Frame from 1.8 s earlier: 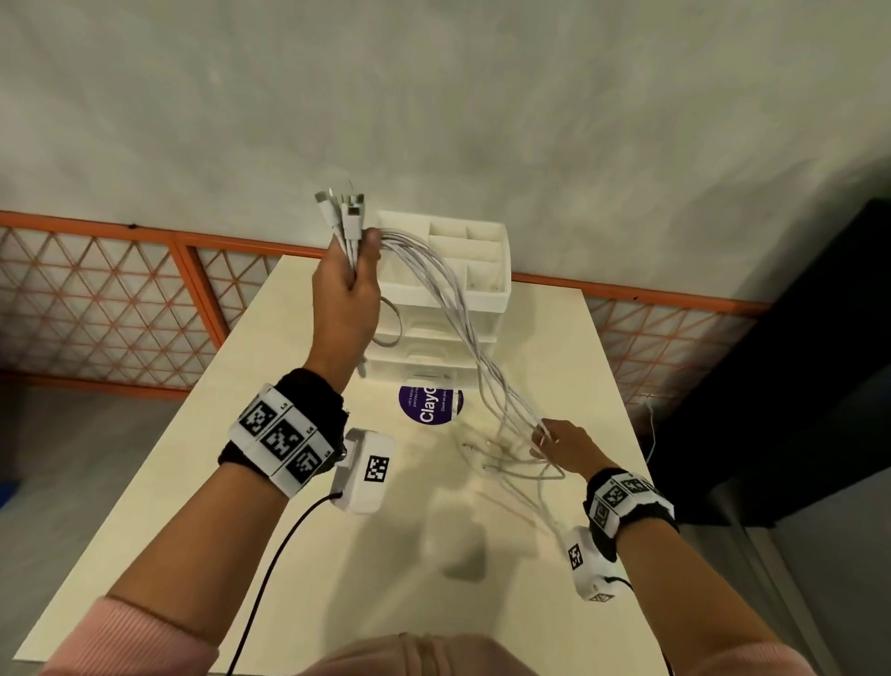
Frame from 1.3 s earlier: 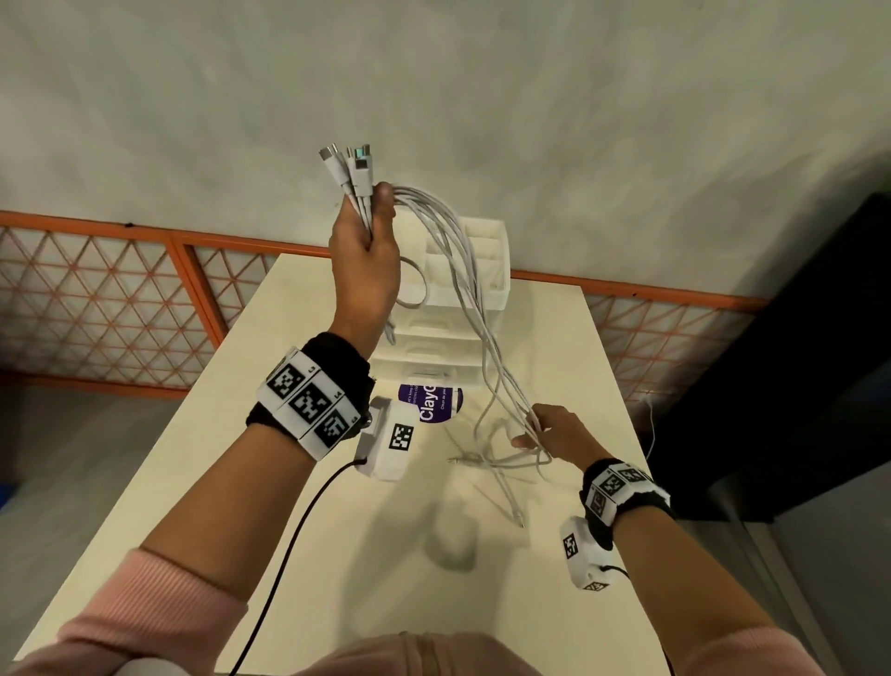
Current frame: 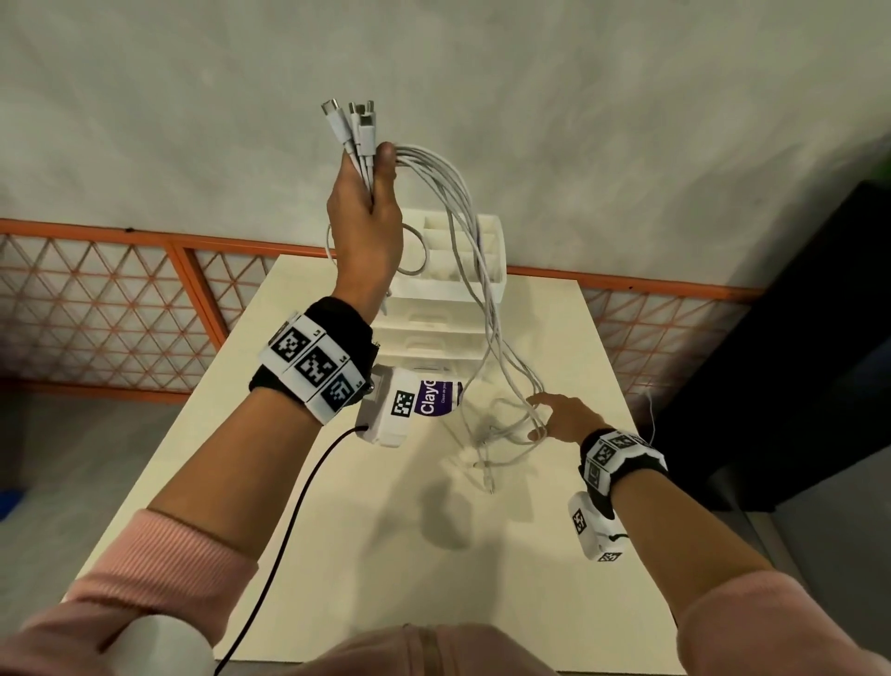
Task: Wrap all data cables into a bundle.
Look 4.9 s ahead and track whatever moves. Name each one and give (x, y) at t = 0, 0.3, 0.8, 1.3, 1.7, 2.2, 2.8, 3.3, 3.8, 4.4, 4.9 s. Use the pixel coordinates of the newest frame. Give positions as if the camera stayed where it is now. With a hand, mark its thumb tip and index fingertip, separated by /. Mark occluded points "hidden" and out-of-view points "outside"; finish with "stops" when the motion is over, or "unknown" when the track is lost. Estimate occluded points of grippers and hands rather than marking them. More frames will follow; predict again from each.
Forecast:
bunch of white data cables: (471, 265) (464, 247) (472, 365) (446, 383) (451, 377) (468, 381) (472, 377) (473, 371) (453, 366) (440, 360) (421, 375)
left hand: (381, 143)/(391, 155) (368, 126)/(378, 139) (471, 308)/(462, 299) (439, 210)/(423, 253) (375, 205)/(365, 246) (374, 283)/(380, 298) (424, 295)/(408, 342) (410, 251)/(412, 281) (446, 283)/(454, 299) (377, 244)/(381, 269) (347, 236)/(361, 266)
right hand: (526, 439)/(527, 405) (519, 465)/(545, 379) (550, 413)/(563, 404) (428, 303)/(403, 318) (408, 342)/(407, 355) (418, 285)/(454, 316) (447, 265)/(468, 295) (462, 268)/(478, 317) (449, 277)/(441, 303) (409, 316)/(404, 339) (411, 378)/(387, 395)

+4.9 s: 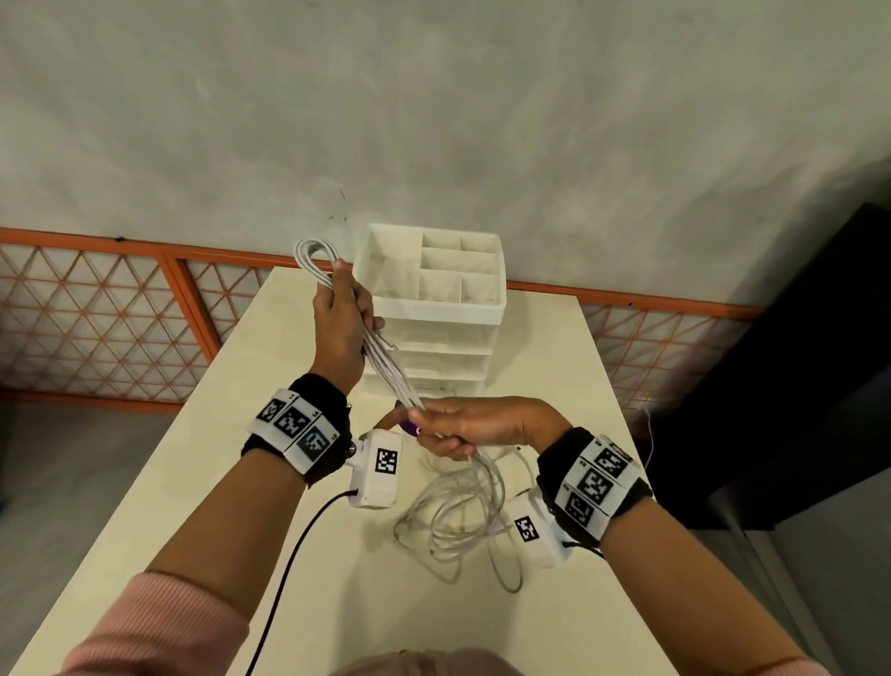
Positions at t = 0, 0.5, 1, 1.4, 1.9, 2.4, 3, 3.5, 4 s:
bunch of white data cables: (418, 407) (434, 361) (439, 357) (449, 361) (457, 362) (435, 340) (437, 349) (411, 349) (405, 368)
left hand: (342, 260)/(356, 291) (403, 270)/(391, 307) (438, 295)/(456, 326) (440, 317)/(427, 350) (480, 351)/(459, 385) (450, 315)/(439, 343) (445, 307)/(455, 348) (389, 286)/(409, 311) (378, 282)/(384, 302)
right hand: (407, 411)/(381, 427) (449, 336)/(434, 330) (431, 342)/(445, 315) (460, 358)/(483, 372) (441, 305)/(475, 293) (464, 295)/(448, 323) (453, 294)/(415, 325) (429, 357)/(409, 324) (457, 400)/(433, 373)

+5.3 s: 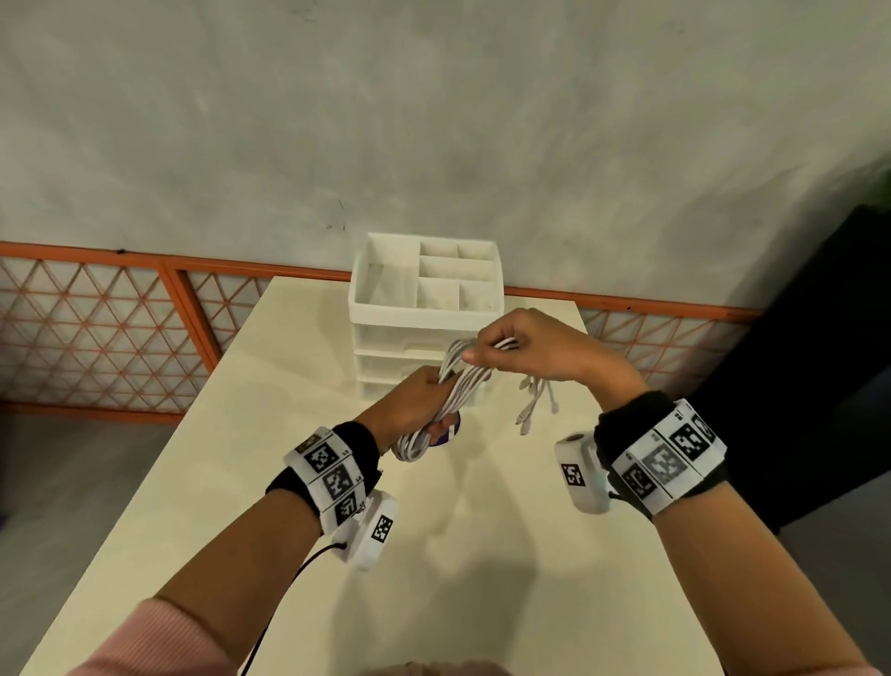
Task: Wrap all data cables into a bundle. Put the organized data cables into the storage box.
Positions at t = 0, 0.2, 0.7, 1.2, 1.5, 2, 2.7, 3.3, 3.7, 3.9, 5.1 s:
bunch of white data cables: (452, 390) (458, 392) (456, 395) (419, 395) (428, 391) (426, 386) (428, 368) (427, 377) (444, 370) (441, 373) (449, 437)
left hand: (470, 370)/(462, 407) (443, 325)/(470, 407) (483, 387)/(462, 414) (435, 384)/(418, 411) (449, 383)/(429, 414) (442, 373)/(418, 404) (449, 335)/(472, 344) (451, 350)/(465, 362) (467, 346)/(474, 360) (456, 347)/(462, 320) (408, 359)/(421, 385)
right hand: (460, 352)/(474, 374) (455, 336)/(474, 355) (456, 343)/(483, 348) (513, 359)/(526, 377) (471, 384)/(481, 331) (463, 361)/(460, 366) (440, 350)/(439, 345) (450, 338)/(437, 358) (429, 423)/(420, 400) (441, 427)/(439, 426) (453, 463)/(456, 459)

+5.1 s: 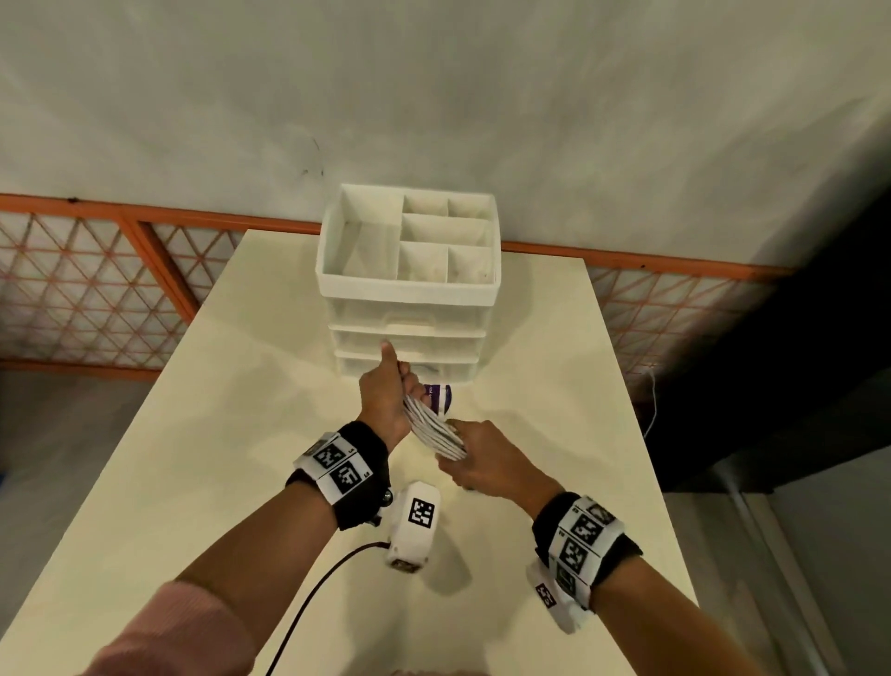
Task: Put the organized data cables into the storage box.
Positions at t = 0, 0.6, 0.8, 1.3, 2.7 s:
bunch of white data cables: (434, 429) (468, 403) (472, 388) (403, 362) (417, 346)
left hand: (388, 340)/(402, 373) (388, 334)/(407, 351) (387, 363)/(409, 381) (381, 383)/(406, 397) (387, 353)/(408, 368)
right hand: (438, 459)/(442, 453) (475, 439)/(479, 438) (477, 423)/(486, 426) (417, 387)/(424, 371) (478, 459)/(486, 429)

